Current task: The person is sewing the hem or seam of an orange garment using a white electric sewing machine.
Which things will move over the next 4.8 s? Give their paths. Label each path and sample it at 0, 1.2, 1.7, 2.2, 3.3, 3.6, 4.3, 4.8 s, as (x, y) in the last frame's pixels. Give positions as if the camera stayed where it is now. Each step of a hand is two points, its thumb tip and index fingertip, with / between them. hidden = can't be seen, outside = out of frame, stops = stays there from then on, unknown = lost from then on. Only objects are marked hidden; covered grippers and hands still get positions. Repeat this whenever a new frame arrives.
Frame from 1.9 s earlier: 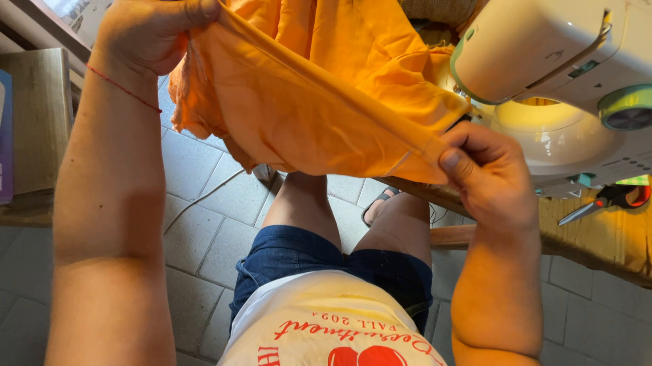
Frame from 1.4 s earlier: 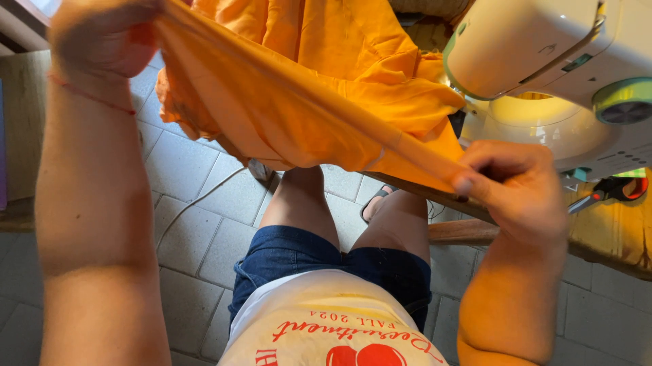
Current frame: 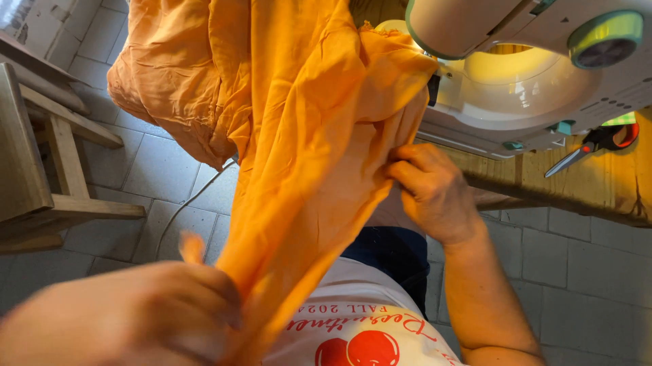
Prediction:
orange garment: (285, 112) (265, 86) (285, 73) (269, 63) (271, 69) (267, 71) (269, 70) (271, 65)
left hand: outside (328, 89)/(322, 64) (317, 55)/(322, 44) (378, 145)/(375, 130) (375, 148)/(377, 143) (385, 140)/(379, 138) (379, 128)/(382, 138) (400, 157)/(390, 140)
right hand: (413, 177)/(390, 174) (395, 134)/(409, 142) (380, 139)/(394, 153) (396, 152)/(404, 136) (388, 137)/(401, 136) (378, 138)/(398, 135) (393, 130)/(403, 131) (396, 132)/(405, 127)

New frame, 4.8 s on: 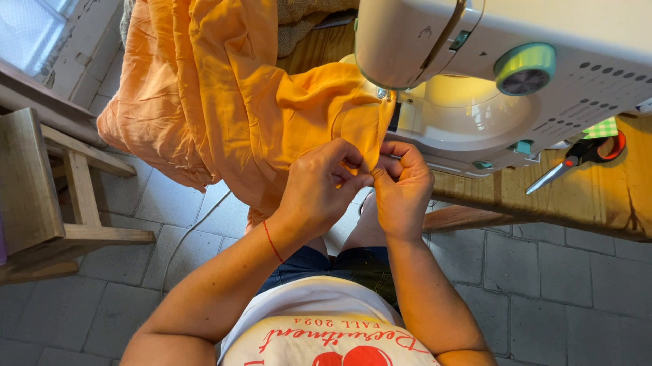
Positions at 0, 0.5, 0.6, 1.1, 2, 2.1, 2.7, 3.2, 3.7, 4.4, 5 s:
orange garment: (242, 102) (245, 98) (245, 97) (256, 87) (247, 122) (247, 121) (254, 135) stops
left hand: (370, 179)/(359, 164) (335, 145)/(340, 154) (328, 124)/(336, 134) (391, 146)/(385, 150) (346, 206)/(353, 199) (353, 211)/(352, 201) (347, 220)/(342, 207) (356, 222)/(346, 211) (339, 217)/(339, 213) (322, 212)/(316, 197) (324, 214)/(318, 200)
right hand: (366, 155)/(375, 150) (375, 157)/(392, 153) (359, 165)/(376, 150) (327, 204)/(331, 173) (370, 205)/(355, 194) (368, 209)/(352, 198) (367, 213)/(353, 207) (362, 229)/(352, 206) (379, 217)/(373, 205) (346, 207)/(335, 203) (343, 209)/(332, 213)

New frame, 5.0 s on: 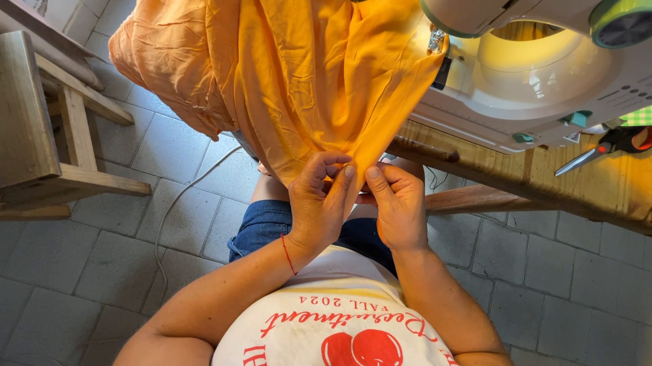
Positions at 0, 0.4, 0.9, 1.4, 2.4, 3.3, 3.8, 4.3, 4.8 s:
orange garment: (283, 79) (282, 78) (281, 75) (281, 74) (278, 60) (275, 45) (278, 42) (276, 39) (274, 36)
left hand: (350, 171)/(346, 156) (355, 165)/(349, 150) (384, 133)/(378, 120) (382, 131)/(378, 126) (417, 143)/(418, 140) (425, 82)/(418, 95) (429, 88)/(418, 93) (419, 92)/(414, 98) (420, 77)/(418, 84)
right hand: (369, 168)/(355, 172) (373, 156)/(363, 164) (369, 159)/(361, 166) (366, 158)/(359, 166) (439, 128)/(434, 121) (409, 127)/(416, 129) (405, 130)/(413, 128) (369, 148)/(377, 149) (462, 84)/(457, 73)

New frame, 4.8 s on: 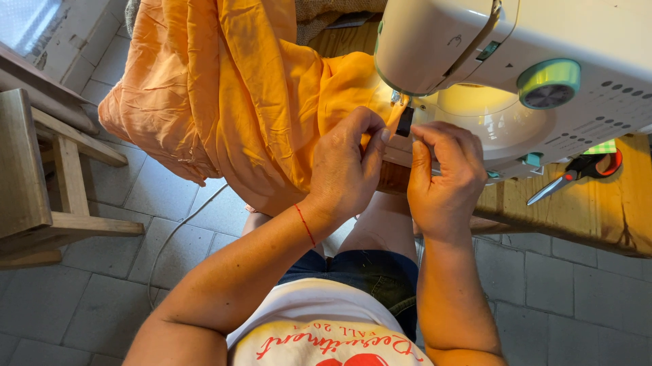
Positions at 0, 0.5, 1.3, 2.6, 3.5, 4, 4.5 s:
left hand: (383, 131)/(382, 137) (387, 140)/(386, 151) (383, 134)/(384, 140) (386, 137)/(382, 144) (392, 138)/(388, 140) (386, 132)/(395, 130) (386, 134)/(402, 115)
right hand: (421, 136)/(415, 127) (417, 129)/(396, 114) (419, 130)/(398, 119) (413, 131)/(388, 121) stops

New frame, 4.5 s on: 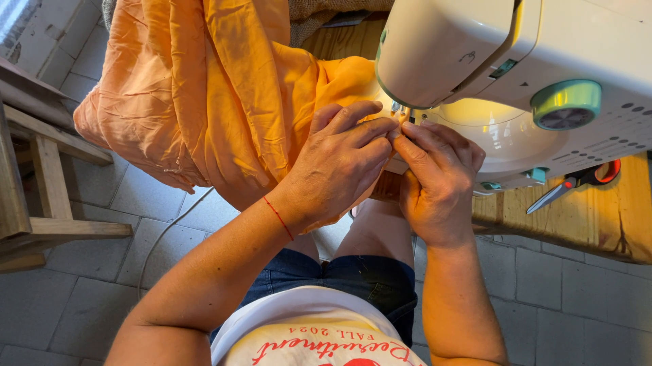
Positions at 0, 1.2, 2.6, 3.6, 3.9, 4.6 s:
left hand: (386, 150)/(404, 130) (382, 152)/(382, 159) (385, 161)/(385, 167) (387, 156)/(388, 163) (386, 154)/(386, 160) (388, 150)/(388, 156)
right hand: (413, 155)/(390, 136) (418, 155)/(391, 129) (425, 161)/(388, 130) (426, 171)/(390, 126) (428, 172)/(390, 123) (421, 159)/(392, 130)

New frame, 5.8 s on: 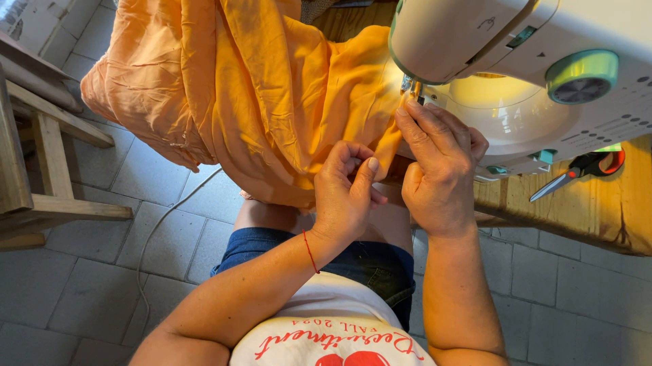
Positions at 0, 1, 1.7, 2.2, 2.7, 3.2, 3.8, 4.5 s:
orange garment: (247, 94) (247, 94) (249, 91) (249, 85) stops
left hand: (374, 158)/(371, 159) (380, 156)/(377, 145) (387, 153)/(389, 155) (385, 148)/(384, 157) (384, 150)/(383, 157) (394, 143)/(394, 149) (387, 154)/(389, 160) (385, 155)/(388, 161)
right hand: (430, 155)/(399, 112) (431, 148)/(398, 112) (420, 145)/(400, 112) (431, 131)/(414, 107) (407, 114)/(399, 106) (410, 119)/(400, 97) (394, 126)/(390, 111) (403, 120)/(398, 102)

